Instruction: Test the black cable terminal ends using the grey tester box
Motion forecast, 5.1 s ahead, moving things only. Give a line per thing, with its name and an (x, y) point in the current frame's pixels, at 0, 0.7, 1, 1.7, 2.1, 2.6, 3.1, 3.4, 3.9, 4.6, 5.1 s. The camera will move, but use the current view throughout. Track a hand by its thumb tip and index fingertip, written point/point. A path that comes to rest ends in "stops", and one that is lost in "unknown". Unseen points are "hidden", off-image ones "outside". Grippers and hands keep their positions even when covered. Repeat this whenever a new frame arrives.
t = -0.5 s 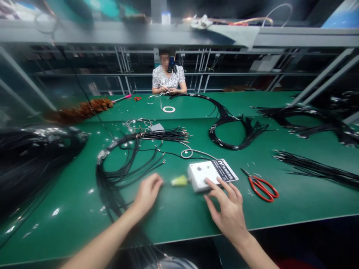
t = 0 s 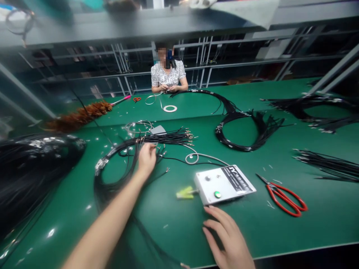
left hand: (155, 150)/(157, 149) (142, 176)/(146, 174) (137, 161)/(137, 161) (169, 233)/(171, 236) (166, 228)/(168, 234) (178, 226)/(184, 229) (177, 224)/(181, 232) (178, 224)/(182, 231) (176, 224)/(180, 230) (175, 222)/(178, 229) (183, 224)/(188, 216)

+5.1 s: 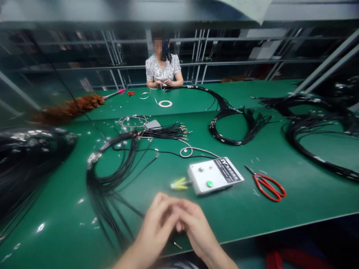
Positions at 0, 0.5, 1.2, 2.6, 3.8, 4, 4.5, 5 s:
black cable with metal terminal: (129, 205) (130, 207) (129, 209) (128, 204) (122, 210) (122, 208) (115, 179) hidden
black cable with metal terminal: hidden hidden hidden (135, 215) (135, 215) (135, 215) (135, 215) (131, 208)
left hand: (178, 212)/(183, 204) (170, 208)/(174, 211) (170, 211)/(175, 216) (167, 186)/(170, 191) (165, 203)/(167, 197) (165, 210)/(167, 200) (132, 157)/(136, 165) (172, 238)/(174, 243)
right hand: (172, 206)/(170, 209) (176, 206)/(175, 214) (178, 209)/(182, 216) (183, 182)/(185, 186) (202, 210)/(199, 198) (174, 213)/(171, 202) (182, 214)/(178, 202) (186, 208)/(183, 203)

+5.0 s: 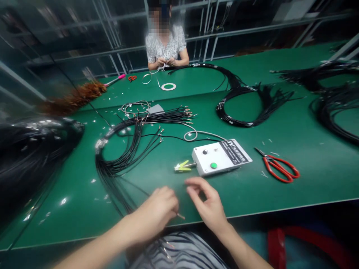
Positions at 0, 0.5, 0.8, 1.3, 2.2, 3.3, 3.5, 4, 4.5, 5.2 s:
black cable with metal terminal: (137, 188) (131, 185) (132, 185) (131, 185) (133, 186) (135, 184) (135, 184) (133, 186) (127, 195) (137, 162)
left hand: (176, 213)/(178, 218) (174, 191)/(178, 197) (173, 189)/(175, 194) (171, 189)/(178, 181) (171, 185)/(175, 190) (170, 170)/(174, 174) (170, 171)/(175, 174) (171, 171)/(175, 175) (162, 171)/(165, 175) (158, 184)/(156, 184)
right hand: (189, 188)/(186, 183) (180, 188)/(180, 187) (184, 187)/(182, 188) (174, 186)/(173, 189) (179, 188)/(177, 182) (186, 165)/(186, 168) (186, 165)/(186, 168) (222, 176)/(218, 174) (219, 182)/(214, 179) (205, 195)/(200, 192)

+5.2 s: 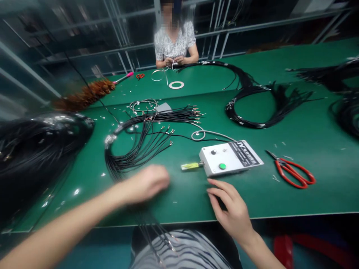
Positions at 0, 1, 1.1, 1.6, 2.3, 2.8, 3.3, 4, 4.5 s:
black cable with metal terminal: hidden (139, 181) (139, 184) (138, 183) (136, 190) (137, 188) (136, 185) (139, 183) (139, 184)
left hand: (165, 181)/(164, 181) (185, 192)/(187, 200) (183, 190)/(185, 197) (183, 186)/(183, 192) (178, 181)/(176, 184) (180, 188)/(180, 196) (177, 168)/(175, 172) (181, 166)/(178, 171) (181, 166)/(179, 171)
right hand: (212, 195)/(208, 191) (195, 189)/(191, 192) (191, 188)/(190, 191) (189, 185)/(187, 185) (180, 186)/(181, 191) (184, 190)/(185, 194) (194, 169)/(191, 164) (194, 164)/(191, 164) (197, 167)/(193, 159)

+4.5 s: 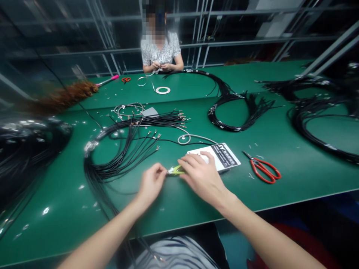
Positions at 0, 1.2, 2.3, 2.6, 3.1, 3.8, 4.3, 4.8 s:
black cable with metal terminal: (123, 194) (119, 159) hidden hidden hidden hidden hidden hidden
left hand: (168, 170)/(166, 176) (142, 125)/(141, 126) (165, 197)/(172, 200) (167, 192)/(172, 198) (167, 190)/(170, 198) (165, 192)/(168, 201) (164, 192)/(165, 204) (166, 195)/(167, 204)
right hand: (183, 170)/(179, 163) (204, 199)/(200, 189) (177, 192)/(172, 202) (175, 183)/(174, 188) (177, 184)/(173, 188) (175, 186)/(171, 188) (170, 189)/(169, 192) (170, 190)/(171, 197)

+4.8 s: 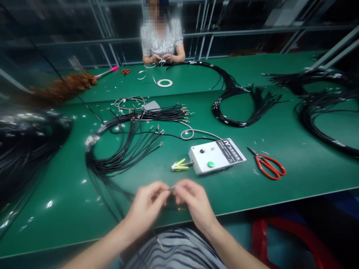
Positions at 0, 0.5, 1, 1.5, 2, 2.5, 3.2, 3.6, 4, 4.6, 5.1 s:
black cable with metal terminal: (123, 191) (126, 190) (128, 189) (127, 190) (125, 189) (127, 187) (128, 186) (123, 193) (122, 175) (136, 175) (136, 175)
left hand: (170, 191)/(171, 199) (178, 188)/(181, 184) (172, 184)/(178, 189) (171, 186)/(176, 192) (167, 167)/(169, 171) (169, 166)/(171, 171) (170, 166)/(171, 170) (164, 168)/(165, 172) (152, 149)/(152, 150) (171, 220)/(174, 216) (165, 219)/(168, 227)
right hand: (174, 186)/(175, 193) (174, 187)/(175, 191) (180, 185)/(179, 191) (179, 184)/(177, 189) (183, 165)/(184, 164) (183, 163)/(185, 165) (224, 172)/(220, 167) (215, 174)/(210, 173) (186, 211)/(183, 202) (182, 199)/(180, 203) (185, 200)/(185, 202)

